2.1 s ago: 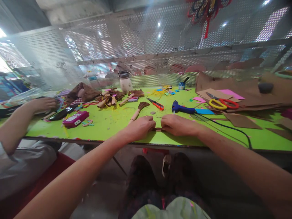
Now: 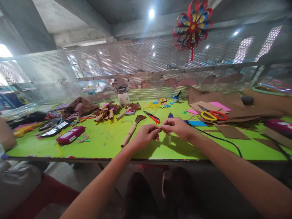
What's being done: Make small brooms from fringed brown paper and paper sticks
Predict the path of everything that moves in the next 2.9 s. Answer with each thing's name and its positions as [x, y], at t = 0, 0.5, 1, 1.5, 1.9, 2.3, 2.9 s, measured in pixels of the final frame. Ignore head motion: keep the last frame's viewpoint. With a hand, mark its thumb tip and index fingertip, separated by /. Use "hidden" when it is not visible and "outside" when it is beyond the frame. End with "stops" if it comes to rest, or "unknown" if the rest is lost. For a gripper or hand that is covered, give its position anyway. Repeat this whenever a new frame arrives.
pleated brown paper piece: [160, 128] [160, 131] [160, 131] [159, 130] [159, 129] [159, 128] [163, 117]
left hand: [162, 131]/[161, 135] [164, 132]/[160, 137] [161, 134]/[158, 139] [161, 133]/[157, 140] [159, 135]/[156, 141] [159, 133]/[158, 138] [165, 119]/[163, 124]
right hand: [161, 127]/[163, 131] [160, 127]/[164, 130] [161, 123]/[165, 127] [160, 122]/[165, 124] [158, 128]/[157, 121] [159, 125]/[158, 122] [163, 114]/[164, 115]

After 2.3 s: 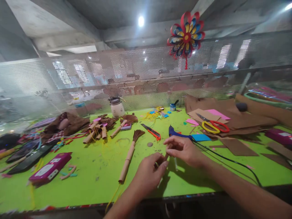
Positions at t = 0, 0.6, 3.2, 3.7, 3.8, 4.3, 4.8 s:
pleated brown paper piece: [166, 156] [169, 140] [156, 136] [157, 139] [157, 139] [144, 130] [139, 128]
yellow and red scissors: [212, 125] [212, 125] hidden hidden hidden [182, 122] [169, 143]
left hand: [168, 163]/[166, 168] [173, 144]/[170, 149] [158, 139]/[157, 140] [159, 140]/[158, 142] [159, 141]/[158, 142] [147, 132]/[145, 132] [140, 129]/[138, 127]
right hand: [167, 153]/[164, 147] [170, 137]/[169, 136] unknown

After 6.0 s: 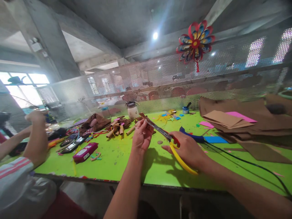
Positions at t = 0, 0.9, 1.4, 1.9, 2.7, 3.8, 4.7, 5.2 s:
pleated brown paper piece: [145, 120] [147, 120] [147, 120] [146, 119] [146, 120] [149, 120] [153, 122] [153, 121]
left hand: [147, 122]/[145, 121] [149, 122]/[147, 121] [149, 123]/[147, 121] [149, 122]/[147, 121] [149, 122]/[147, 121] [152, 123]/[149, 122] [157, 126]/[154, 123] [157, 126]/[153, 122]

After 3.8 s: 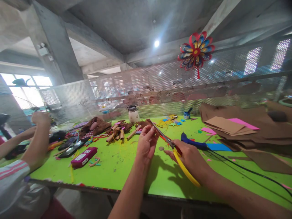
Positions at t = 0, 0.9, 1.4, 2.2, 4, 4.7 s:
pleated brown paper piece: [151, 125] [155, 127] [156, 126] [156, 126] [163, 132] [170, 136]
yellow and red scissors: [175, 150] [177, 148] [177, 147] [177, 147] [217, 140] [222, 140]
left hand: [155, 129]/[151, 127] [160, 131]/[156, 128] [160, 131]/[155, 127] [161, 132]/[156, 128] [163, 135]/[165, 132] [172, 137]/[173, 139]
right hand: [167, 152]/[171, 149] [168, 149]/[172, 144] [169, 149]/[173, 145] [170, 147]/[172, 142] [201, 124]/[202, 124] [171, 136]/[173, 138]

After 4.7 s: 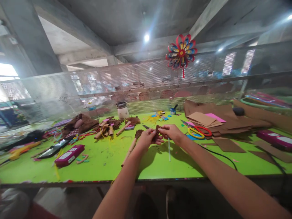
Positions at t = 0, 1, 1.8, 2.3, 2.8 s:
left hand: [159, 131]/[159, 133] [158, 131]/[158, 135] [156, 130]/[155, 135] [153, 129]/[153, 133] [149, 127]/[150, 133]
right hand: [158, 131]/[160, 132] [159, 133]/[161, 134] [158, 136]/[159, 136] [158, 139]/[158, 139] [157, 138]/[157, 138]

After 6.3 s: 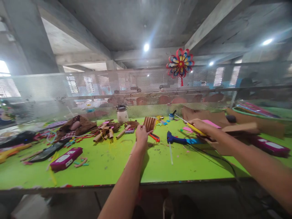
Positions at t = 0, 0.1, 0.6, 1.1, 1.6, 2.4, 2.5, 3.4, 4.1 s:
yellow and red scissors: [193, 128] [189, 126] [163, 136] [164, 138] stops
right hand: [188, 124]/[188, 122] [185, 128]/[183, 124] [156, 135]/[158, 132] [157, 138]/[159, 134] [157, 139]/[159, 135] [157, 139]/[159, 136] [157, 139]/[159, 136] stops

